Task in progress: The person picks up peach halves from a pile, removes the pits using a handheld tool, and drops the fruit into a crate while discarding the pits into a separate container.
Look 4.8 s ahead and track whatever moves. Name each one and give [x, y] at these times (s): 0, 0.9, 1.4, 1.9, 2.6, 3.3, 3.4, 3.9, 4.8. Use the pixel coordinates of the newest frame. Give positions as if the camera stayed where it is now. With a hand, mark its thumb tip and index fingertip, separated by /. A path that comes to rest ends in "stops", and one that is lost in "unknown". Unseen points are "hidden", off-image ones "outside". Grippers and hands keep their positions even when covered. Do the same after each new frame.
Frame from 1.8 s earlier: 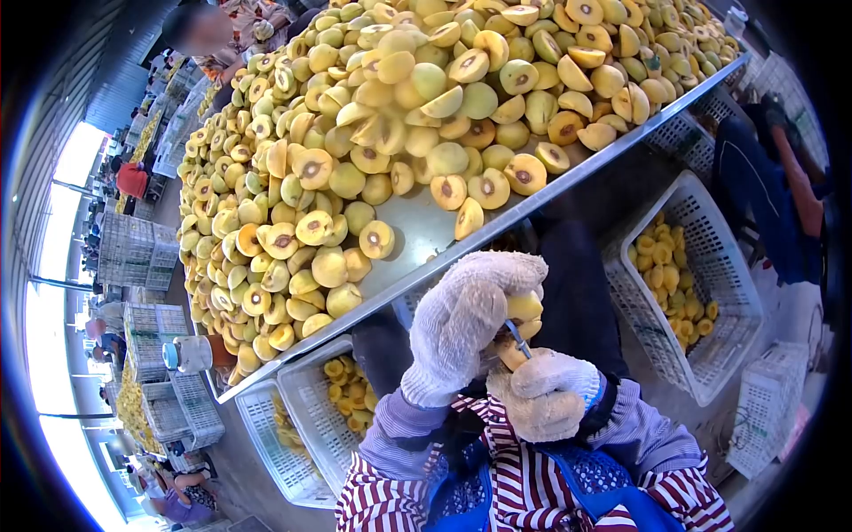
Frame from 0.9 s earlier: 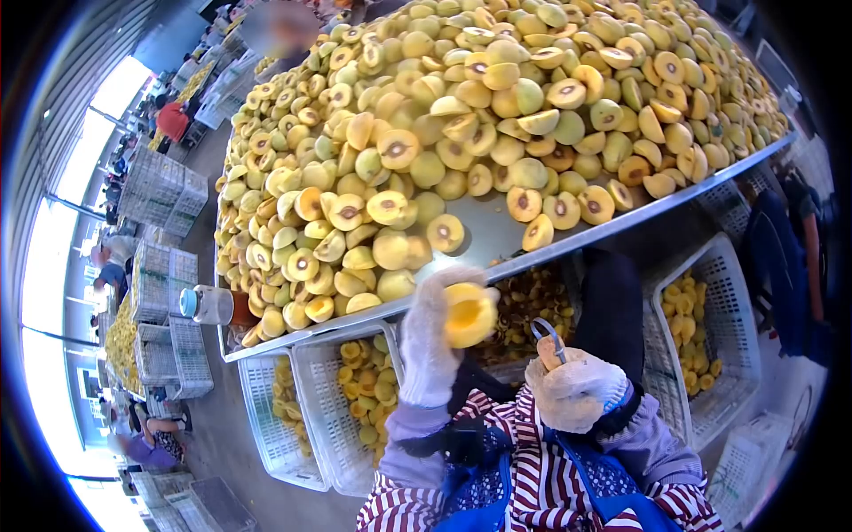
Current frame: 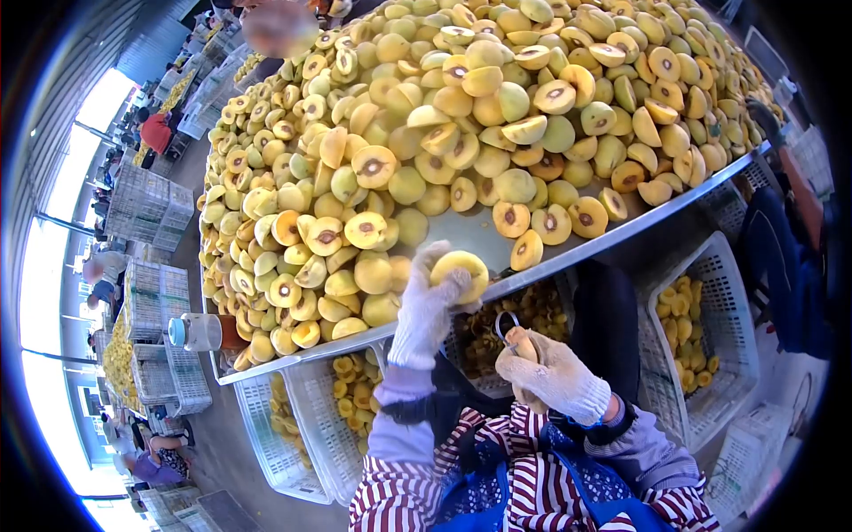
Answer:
wooden-handled pitting tool: [519, 343] [543, 359] [556, 379] [555, 379] [544, 373] [515, 388] [513, 391] [515, 370] [512, 397]
yellow peach half: [459, 277] [528, 325] [571, 343] [573, 342] [554, 344] [306, 377] hidden hidden hidden
yellow peach half: hidden hidden hidden hidden hidden hidden hidden [424, 270] [499, 385]
left hand: [462, 269]/[453, 251] [518, 335]/[509, 291] [572, 345]/[572, 314] [567, 342]/[573, 314] [516, 292]/[561, 292] [358, 291]/[334, 275] [361, 230]/[324, 221] [427, 260]/[420, 236] [464, 372]/[506, 324]
right hand: [499, 365]/[497, 352] [520, 378]/[522, 384] [549, 392]/[557, 417] [555, 388]/[571, 414] [550, 398]/[562, 427] [508, 416]/[517, 427] [501, 419]/[514, 432] [502, 397]/[509, 397] [493, 420]/[504, 402]

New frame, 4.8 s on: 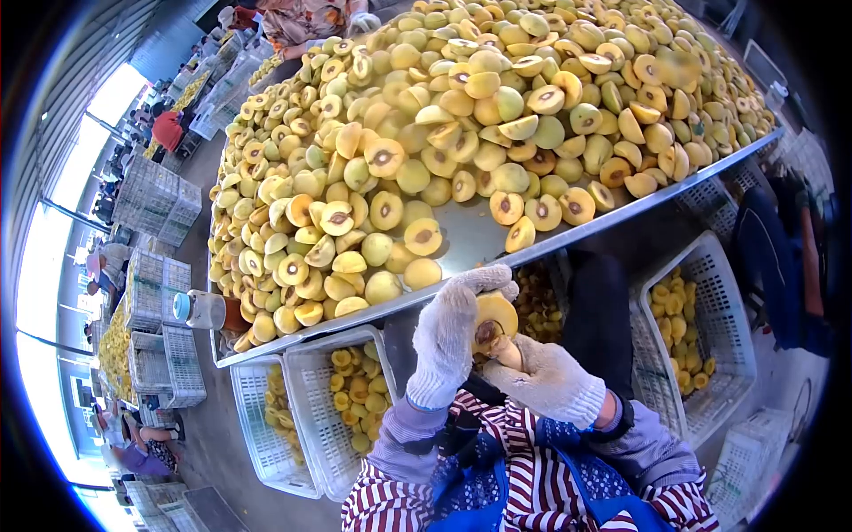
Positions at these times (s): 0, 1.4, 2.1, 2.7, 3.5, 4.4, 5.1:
wooden-handled pitting tool: [505, 351] [544, 344] [526, 346] [532, 351] [545, 348] hidden [532, 310]
yellow peach half: [491, 322] [526, 318] [501, 313] [529, 312] [531, 318] hidden [522, 282]
left hand: [459, 294]/[498, 274] [491, 299]/[503, 263] [468, 302]/[484, 271] [512, 340]/[501, 283] [502, 292]/[531, 273] [542, 325]/[549, 285] [506, 252]/[522, 246]
right hand: [487, 369]/[497, 360] [522, 360]/[520, 364] [507, 368]/[511, 355] [512, 369]/[502, 374] [520, 364]/[514, 366] [521, 359]/[526, 381] [512, 331]/[530, 356]

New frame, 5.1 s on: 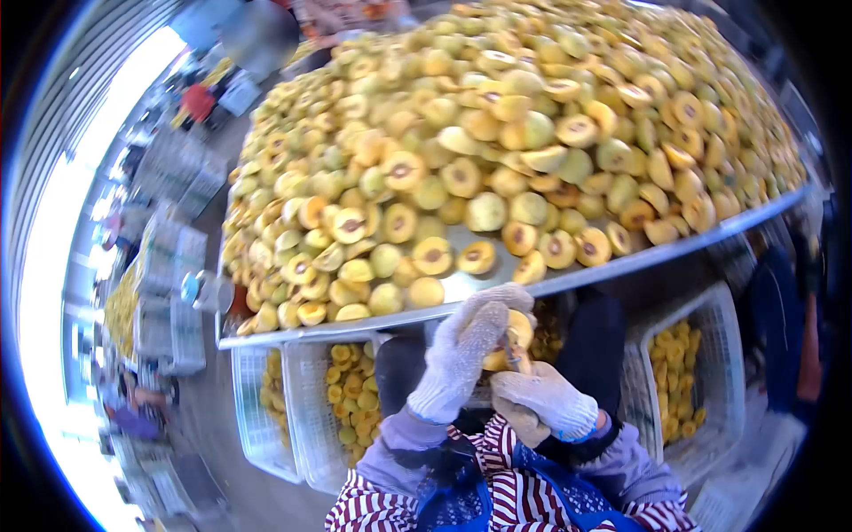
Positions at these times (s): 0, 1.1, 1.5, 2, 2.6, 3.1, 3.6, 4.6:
wooden-handled pitting tool: [519, 362] [462, 393] [473, 388] [536, 371] [547, 367] [513, 376] [507, 385] [516, 431]
yellow peach half: [477, 257] [477, 257] [477, 257] [499, 264] [466, 276] [491, 335] [494, 364] [514, 407]
left hand: [500, 309]/[520, 298] [191, 194]/[184, 191] [294, 144]/[297, 131] [508, 265]/[498, 238] [472, 269]/[461, 261] [472, 323]/[487, 300] [461, 358]/[482, 316] [554, 416]/[567, 377]
right hand: [495, 380]/[509, 406] [456, 412]/[462, 428] [457, 404]/[465, 414] [519, 389]/[512, 373] [533, 386]/[526, 370] [495, 398]/[502, 385] [487, 404]/[502, 379] [527, 426]/[544, 455]

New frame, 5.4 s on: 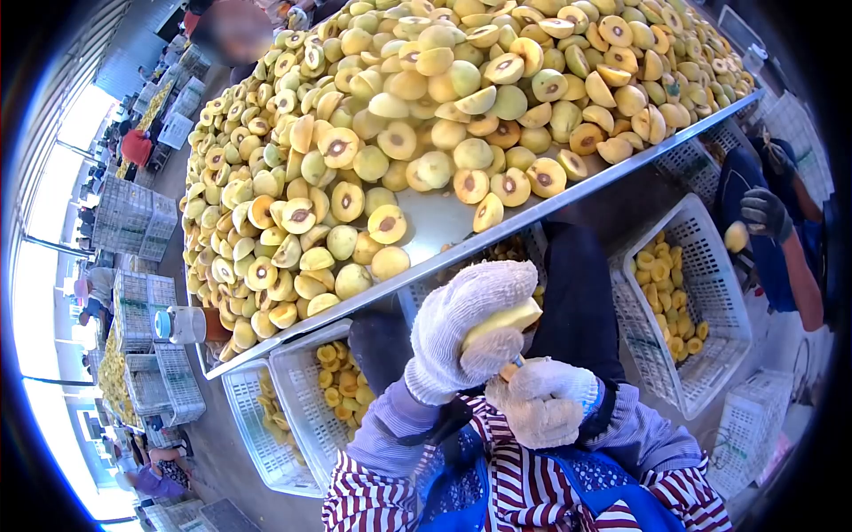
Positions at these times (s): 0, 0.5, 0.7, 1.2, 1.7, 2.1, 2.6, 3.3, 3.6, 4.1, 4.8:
wooden-handled pitting tool: [510, 370] [505, 352] [474, 347] [491, 296] [492, 313] [527, 286] [495, 328] [512, 333] [521, 341] [527, 352] [511, 361]
yellow peach half: [506, 323] [341, 336] hidden hidden hidden hidden hidden hidden hidden hidden hidden
yellow peach half: [387, 223] [387, 223] [387, 223] [436, 240] [471, 280] [473, 298] [460, 299] [492, 296] [511, 307] [543, 317] [408, 315]
left hand: [516, 333]/[520, 276] [317, 320]/[324, 307] [375, 279]/[354, 261] [432, 221]/[426, 217] [441, 271]/[457, 246] [484, 297]/[453, 247] [424, 294]/[443, 254] [495, 331]/[479, 274] [520, 300]/[528, 270] [540, 321]/[551, 289] [356, 295]/[391, 275]
right hand: [505, 375]/[521, 406] [497, 376]/[514, 399] [465, 378]/[488, 391] [469, 315]/[473, 321] [467, 332]/[467, 336] [502, 307]/[499, 303] [473, 352]/[476, 351] [489, 360]/[494, 376] [505, 359]/[498, 387] [537, 355]/[572, 385] [513, 390]/[512, 404]

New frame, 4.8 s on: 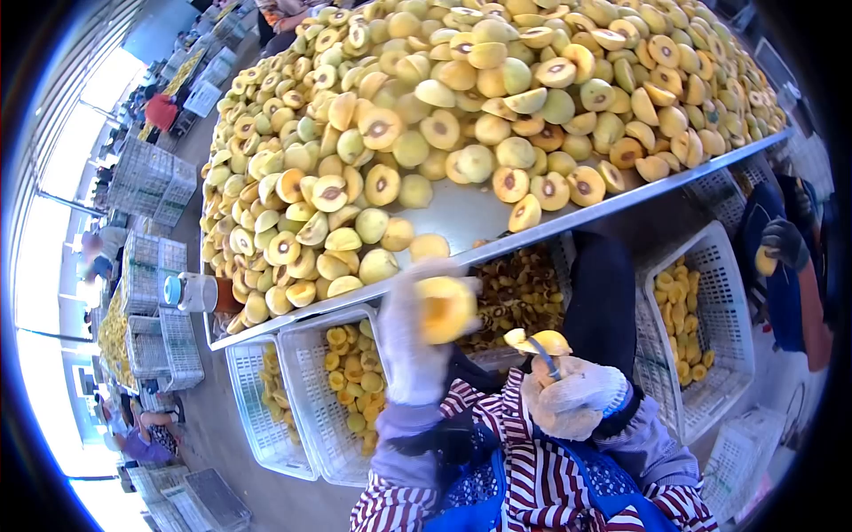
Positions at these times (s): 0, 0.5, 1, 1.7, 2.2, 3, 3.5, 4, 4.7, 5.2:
wooden-handled pitting tool: [546, 366] [501, 355] [513, 328] [521, 331] [536, 345] [539, 355] [541, 363] [533, 344] [521, 326] [522, 309]
yellow peach half: [429, 249] [431, 247] [457, 228] [503, 308] [522, 321] [549, 344] [554, 333] hidden hidden hidden
yellow peach half: [397, 234] [397, 234] [397, 234] [397, 234] [397, 234] [397, 234] [397, 234] [397, 234] [420, 230] [446, 221]
left hand: [397, 282]/[432, 265] [439, 246]/[419, 230] [443, 209]/[458, 196] [456, 258]/[521, 269] [504, 300]/[531, 251] [571, 362]/[566, 299] [536, 298]/[568, 286] [331, 297]/[316, 288] [431, 243]/[415, 218] [458, 236]/[444, 201]
right hand: [545, 396]/[542, 410] [483, 379]/[504, 392] [499, 345]/[511, 344] [503, 350]/[511, 333] [513, 364]/[519, 377] [564, 382]/[556, 404] [552, 371]/[552, 410] [526, 376]/[529, 387] [507, 354]/[518, 364] [503, 327]/[509, 332]

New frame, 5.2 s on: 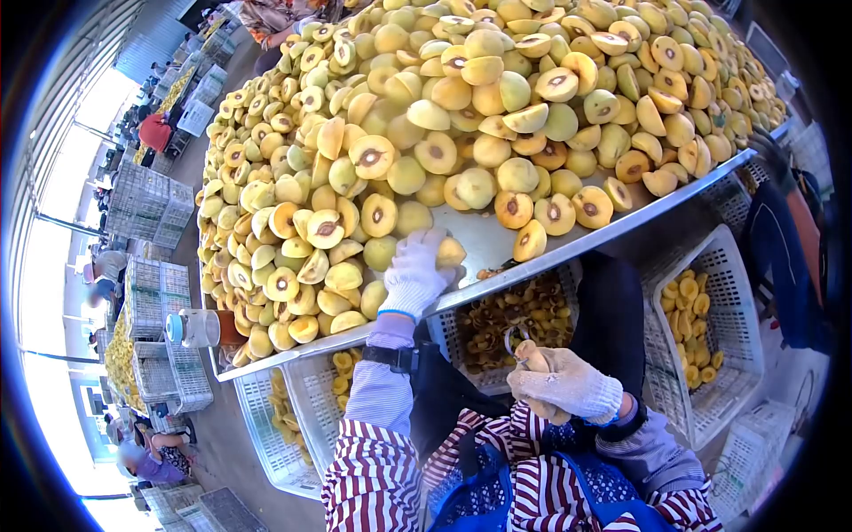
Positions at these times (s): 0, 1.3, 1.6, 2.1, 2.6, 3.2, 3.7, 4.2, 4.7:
wooden-handled pitting tool: [530, 355] [547, 370] [550, 376] [561, 399] [558, 407] [520, 374] [534, 354] [565, 365] [542, 384]
yellow peach half: [447, 253] [542, 346] [556, 347] [596, 364] hidden hidden hidden hidden hidden
greenish-yellow peach half: [381, 253] [381, 253] [381, 253] [381, 253] [381, 253] [425, 251] [508, 331] [538, 352] [518, 368]
left hand: [461, 268]/[444, 232] [521, 334]/[537, 309] [530, 319]/[551, 310] [595, 363]/[598, 329] [369, 329]/[352, 320] [445, 248]/[417, 240] [464, 324]/[503, 275] [516, 387]/[527, 294] [467, 363]/[518, 311]
right hand: [511, 376]/[517, 377] [522, 391]/[523, 394] [524, 398]/[531, 415] [567, 417]/[553, 438] [548, 437]/[554, 451] [502, 404]/[508, 407] [510, 376]/[513, 376] [538, 391]/[545, 410] [519, 409]/[519, 403]

